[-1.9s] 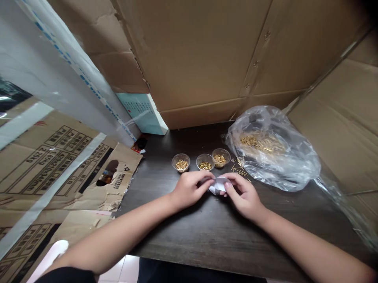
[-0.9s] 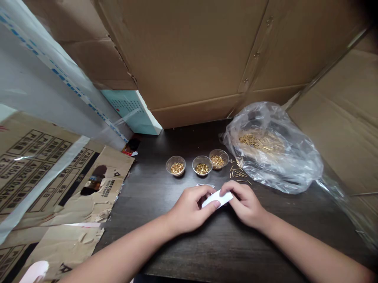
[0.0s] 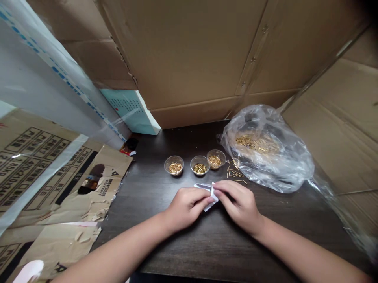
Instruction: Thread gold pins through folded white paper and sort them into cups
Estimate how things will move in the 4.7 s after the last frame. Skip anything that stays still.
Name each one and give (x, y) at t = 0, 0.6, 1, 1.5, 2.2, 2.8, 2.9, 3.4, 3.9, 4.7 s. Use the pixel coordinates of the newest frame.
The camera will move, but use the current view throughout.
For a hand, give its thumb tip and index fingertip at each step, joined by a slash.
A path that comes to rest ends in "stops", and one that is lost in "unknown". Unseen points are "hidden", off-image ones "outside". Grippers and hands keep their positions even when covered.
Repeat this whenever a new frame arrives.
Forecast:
folded white paper: (211, 199) (208, 192) (211, 192) (210, 198) (222, 196) hidden hidden hidden hidden hidden
folded white paper: (203, 186) (203, 186) (203, 186) (203, 186) (207, 191) (212, 193) (213, 194) (218, 198) (217, 198) (215, 199)
left hand: (211, 200)/(212, 202) (209, 200)/(209, 191) (211, 192)/(206, 194) (208, 196)/(210, 196) (200, 189)/(200, 186) (210, 193)/(210, 191) (211, 192)/(211, 189) (210, 195)/(211, 191) (206, 198)/(210, 199) (209, 201)/(209, 204)
right hand: (218, 193)/(214, 188) (217, 198)/(212, 194) (214, 196)/(211, 189) (214, 198)/(210, 198) (224, 188)/(221, 185) (217, 195)/(215, 194) (221, 193)/(216, 190) (220, 199)/(219, 196) (222, 199)/(212, 196) (218, 203)/(214, 196)

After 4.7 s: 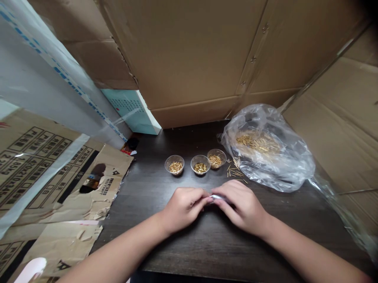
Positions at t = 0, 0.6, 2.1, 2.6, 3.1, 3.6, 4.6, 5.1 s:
folded white paper: hidden (227, 194) (231, 188) hidden hidden hidden (205, 184) (207, 185)
folded white paper: (215, 198) (250, 164) (258, 162) (226, 182) (228, 182) (218, 187) (224, 183) (222, 187)
left hand: (209, 200)/(209, 203) (224, 201)/(217, 191) (225, 184)/(227, 183) (210, 206)/(207, 207) (210, 200)/(209, 202) (214, 185)/(215, 188) (207, 186)/(208, 187) (209, 189)/(210, 190)
right hand: (219, 202)/(214, 196) (257, 164)/(256, 164) (254, 164)/(254, 163) (228, 185)/(227, 185) (227, 185)/(226, 184) (223, 195)/(213, 181) (223, 187)/(222, 179) (220, 190)/(218, 187)

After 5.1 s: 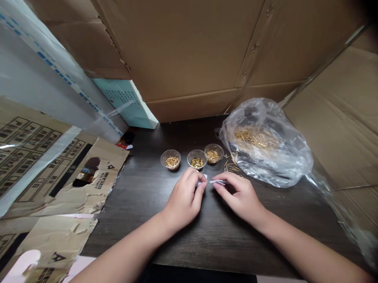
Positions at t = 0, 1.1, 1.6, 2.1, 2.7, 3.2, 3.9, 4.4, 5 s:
folded white paper: (203, 180) (208, 185) (206, 184) (205, 191) (207, 194) (207, 194) (207, 196) (207, 197) (201, 190)
folded white paper: (218, 182) (217, 187) (219, 190) (221, 201) (232, 204) (234, 202) (225, 201) (220, 202) (221, 192)
left hand: (204, 184)/(206, 185) (207, 188)/(209, 189) (208, 188)/(210, 189) (213, 190)/(211, 194) (215, 200)/(216, 197) (214, 199)/(215, 198) (214, 198)/(215, 198) (213, 192)/(216, 198) (216, 190)/(210, 195)
right hand: (216, 185)/(213, 182) (218, 188)/(214, 191) (219, 192)/(213, 190) (223, 198)/(214, 193) (223, 202)/(221, 200) (223, 201)/(222, 200) (223, 201)/(215, 193) (221, 203)/(214, 192) (222, 192)/(217, 193)

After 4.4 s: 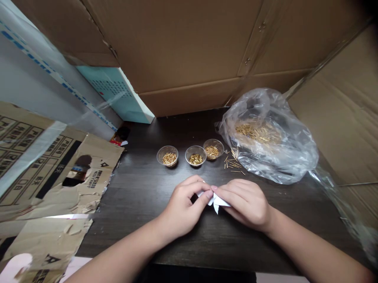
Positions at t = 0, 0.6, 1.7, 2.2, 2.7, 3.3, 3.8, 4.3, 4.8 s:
folded white paper: (206, 197) (199, 189) (202, 195) (203, 192) hidden hidden hidden hidden hidden
folded white paper: (220, 202) (221, 191) (222, 195) (225, 190) (218, 189) (215, 189) (216, 184) (217, 189) (216, 187)
left hand: (213, 191)/(216, 197) (215, 189)/(209, 194) (218, 193)/(209, 199) (216, 190)/(214, 192) (208, 190)/(210, 190) (208, 191)/(206, 189) (206, 190)/(206, 188) (208, 194)/(206, 194) (207, 195)/(206, 193)
right hand: (220, 203)/(213, 191) (221, 191)/(216, 192) (217, 198)/(212, 195) (219, 192)/(217, 191) (219, 191)/(214, 188) (218, 193)/(213, 193) (214, 190)/(222, 197) (212, 195)/(218, 203) (211, 194)/(217, 204)

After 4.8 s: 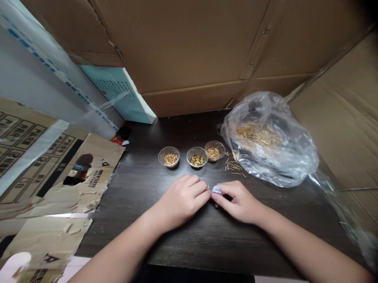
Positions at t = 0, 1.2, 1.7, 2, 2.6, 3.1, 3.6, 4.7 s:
folded white paper: hidden hidden (195, 153) (202, 189) (205, 192) (203, 194) (205, 195) (209, 194)
folded white paper: (217, 189) (228, 176) (233, 170) (244, 185) (223, 194) (224, 197) (226, 196) (235, 187)
gold pin: hidden hidden hidden (231, 181) (215, 190) (215, 192) (216, 191) (224, 183)
left hand: (209, 197)/(207, 195) (197, 159)/(194, 160) (204, 159)/(201, 159) (219, 192)/(217, 194) (217, 189)/(214, 193) (217, 190)/(211, 195) (216, 190)/(212, 196) (217, 192)/(207, 192)
right hand: (212, 196)/(218, 206) (223, 179)/(227, 189) (226, 173)/(228, 183) (233, 186)/(229, 186) (220, 197)/(213, 192) (219, 198)/(214, 194) (218, 198)/(215, 194) (224, 188)/(222, 187)

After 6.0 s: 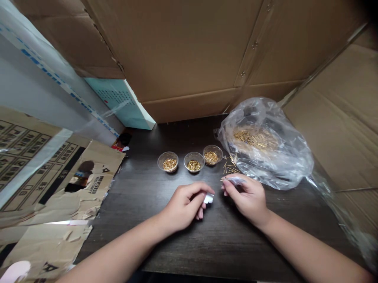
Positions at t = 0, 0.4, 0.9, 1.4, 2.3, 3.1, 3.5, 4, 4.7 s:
folded white paper: (235, 180) (235, 179) (235, 179) (231, 192) (226, 191) (228, 192) (222, 194) stops
gold pin: (223, 179) (224, 177) (225, 176) (221, 188) (216, 189) (217, 190) (214, 194) hidden hidden
left hand: (208, 194)/(213, 196) (207, 189)/(210, 192) (217, 201)/(218, 198) (212, 192)/(212, 195) (213, 193)/(205, 193) (210, 198)/(210, 196) (212, 202)/(213, 198) (212, 205)/(219, 187) (214, 207)/(209, 193)
right hand: (225, 183)/(223, 183) (226, 180)/(225, 179) (226, 180)/(225, 179) (222, 193)/(220, 193) (219, 194)/(217, 195) (219, 195)/(217, 195) (218, 199)/(215, 198) (218, 201)/(217, 201) (219, 201)/(216, 201)

